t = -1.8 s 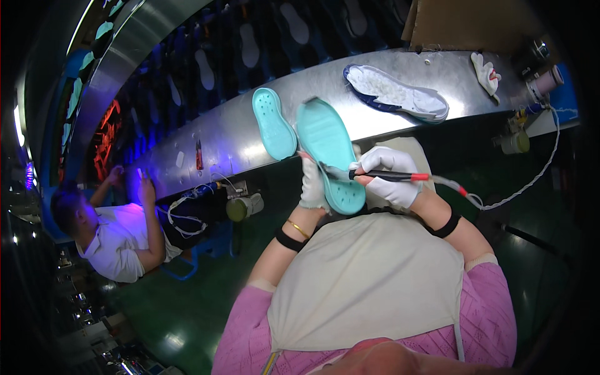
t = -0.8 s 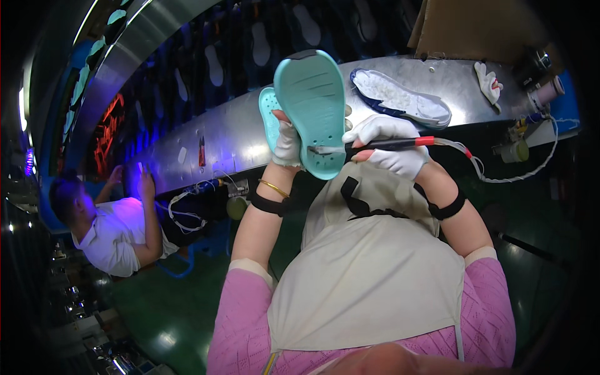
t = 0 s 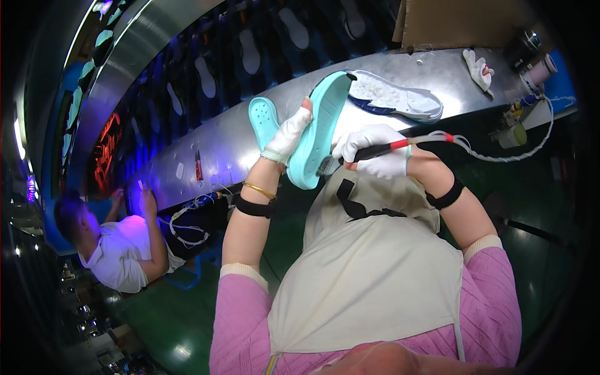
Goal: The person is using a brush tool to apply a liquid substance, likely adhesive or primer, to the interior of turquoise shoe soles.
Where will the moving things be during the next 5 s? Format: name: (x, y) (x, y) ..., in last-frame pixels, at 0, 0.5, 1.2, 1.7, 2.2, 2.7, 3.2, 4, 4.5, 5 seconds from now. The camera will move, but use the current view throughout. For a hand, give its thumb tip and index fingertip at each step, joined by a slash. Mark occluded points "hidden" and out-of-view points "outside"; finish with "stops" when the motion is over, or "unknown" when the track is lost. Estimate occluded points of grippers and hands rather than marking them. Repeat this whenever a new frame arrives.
black and red glue brush with hose: (372, 152) (395, 117) (374, 127) (368, 163) (378, 135) (370, 156) (372, 166) (379, 133) (371, 117) (385, 84)
turquoise shoe sole: (320, 129) (266, 98) (332, 147) (312, 132) (310, 117) (312, 101) (324, 101) (333, 118) (315, 104) (322, 118)
left hand: (308, 103)/(328, 108) (205, 108)/(249, 75) (297, 132)/(327, 119) (275, 124)/(315, 106) (263, 124)/(305, 100) (273, 121)/(315, 97) (276, 105)/(323, 93) (305, 100)/(328, 111) (280, 118)/(312, 103) (286, 128)/(324, 110)
right hand: (355, 165)/(356, 165) (371, 128)/(371, 117) (346, 133)/(345, 124) (345, 164)/(345, 158) (352, 142)/(352, 137) (346, 162)/(348, 156) (353, 181)/(351, 171) (362, 151)/(357, 143) (341, 122)/(342, 122) (354, 87)/(358, 80)

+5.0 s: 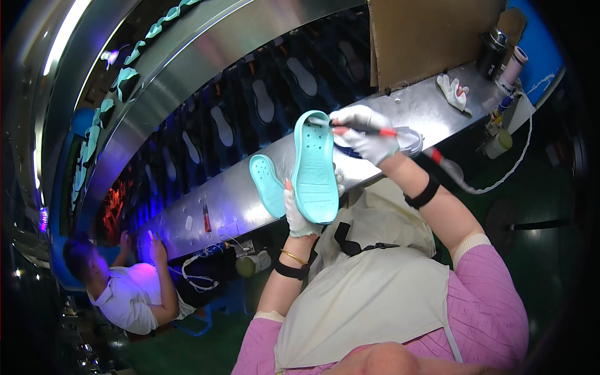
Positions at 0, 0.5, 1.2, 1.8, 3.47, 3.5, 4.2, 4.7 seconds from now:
black and red glue brush with hose: (361, 129) (363, 162) (362, 188) (411, 142) (367, 167) (363, 169) (341, 207) (378, 207)
turquoise shoe sole: (314, 167) (304, 164) (291, 156) (236, 17) hidden hidden hidden hidden
turquoise shoe sole: hidden hidden hidden (118, 68) (317, 225) (318, 225) (315, 213) (328, 214)
left hand: (284, 178)/(315, 160) (276, 175)/(308, 162) (260, 173)/(289, 154) (204, 19)/(241, 0) (268, 192)/(311, 175) (270, 191)/(312, 174) (267, 188)/(303, 169) (294, 204)/(332, 189)
right hand: (336, 136)/(338, 131) (349, 164)/(348, 162) (349, 195)/(348, 196) (387, 144)/(391, 142) (352, 170)/(350, 160) (348, 172)/(346, 162) (325, 208)/(321, 202) (357, 216)/(355, 210)

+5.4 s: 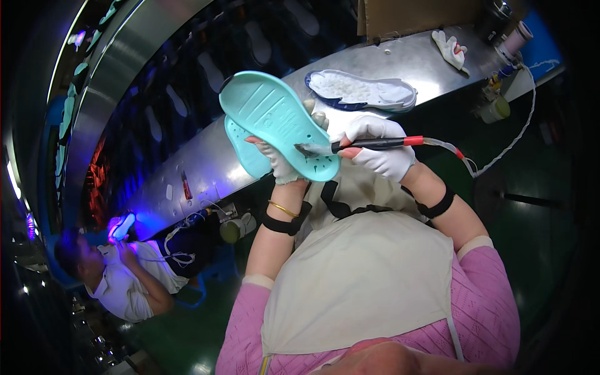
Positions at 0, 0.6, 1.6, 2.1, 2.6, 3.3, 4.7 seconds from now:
black and red glue brush with hose: (368, 144) (352, 163) (367, 115) (348, 125) (343, 154) (357, 136) (368, 132)
turquoise shoe sole: (278, 124) (312, 125) (253, 127) (313, 147) (289, 133) (296, 114) (330, 93)
left hand: (242, 140)/(295, 101) (278, 117)/(322, 111) (216, 118)/(258, 100) (278, 136)/(307, 121) (252, 134)/(288, 110) (256, 133)/(293, 104) (288, 87)/(323, 87)
right hand: (343, 156)/(344, 148) (340, 177)/(341, 172) (346, 125)/(345, 114) (320, 134)/(320, 126) (323, 162)/(321, 153) (331, 143)/(330, 139) (346, 149)/(343, 138)

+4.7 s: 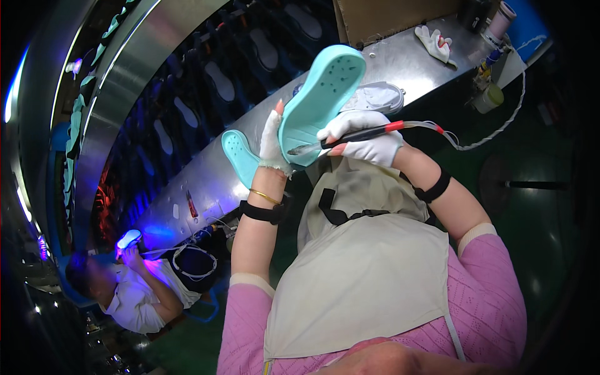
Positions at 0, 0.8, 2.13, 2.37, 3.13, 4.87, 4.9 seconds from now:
black and red glue brush with hose: (354, 137) (346, 132) (351, 118) (335, 151) (401, 116) (386, 111) (383, 108)
turquoise shoe sole: (319, 103) (295, 109) (277, 122) (268, 116) outside hidden hidden
turquoise shoe sole: hidden hidden hidden hidden (78, 86) (84, 89) (73, 113)
left hand: (277, 102)/(310, 98) (263, 121)/(297, 103) (243, 135)/(281, 120) (233, 134)/(265, 114) outside (46, 155)/(45, 140) (43, 166)/(43, 147)
right hand: (335, 155)/(331, 145) (322, 139)/(322, 135) (329, 125)/(331, 120) (323, 157)/(319, 156) (365, 114)/(367, 109) (350, 115)/(346, 102) (356, 111)/(352, 99)

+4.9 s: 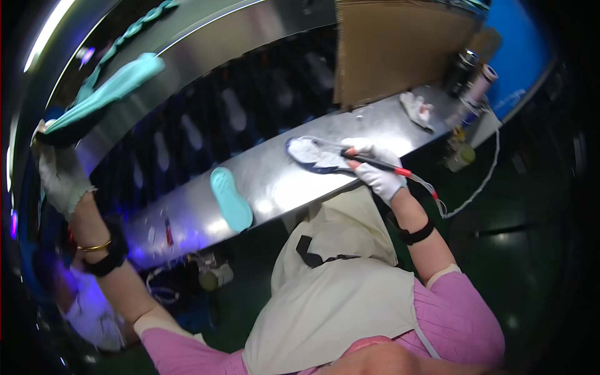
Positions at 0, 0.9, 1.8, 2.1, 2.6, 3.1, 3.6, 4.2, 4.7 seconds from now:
black and red glue brush with hose: (370, 161) (322, 175) (333, 213) (329, 215) (327, 203) (319, 206) (327, 202) (330, 174) (322, 189)
turquoise shoe sole: (105, 95) (302, 217) (284, 215) (261, 198) (254, 187) (280, 186) (277, 191) (257, 197) (294, 207)
left hand: (57, 130)/(64, 111) (259, 201)/(280, 182) (260, 215)/(298, 204) (234, 209)/(275, 179) (223, 195)/(274, 170) (257, 175)/(287, 171) (265, 170)/(285, 180) (219, 176)/(255, 165) (256, 192)/(290, 181)
right hand: (349, 162)/(347, 152) (298, 182)/(300, 174) (314, 219)/(314, 215) (305, 229)/(308, 221) (308, 217)/(310, 210) (308, 227)/(309, 221) (314, 217)/(311, 217) (311, 184)/(311, 176) (299, 192)/(300, 187)

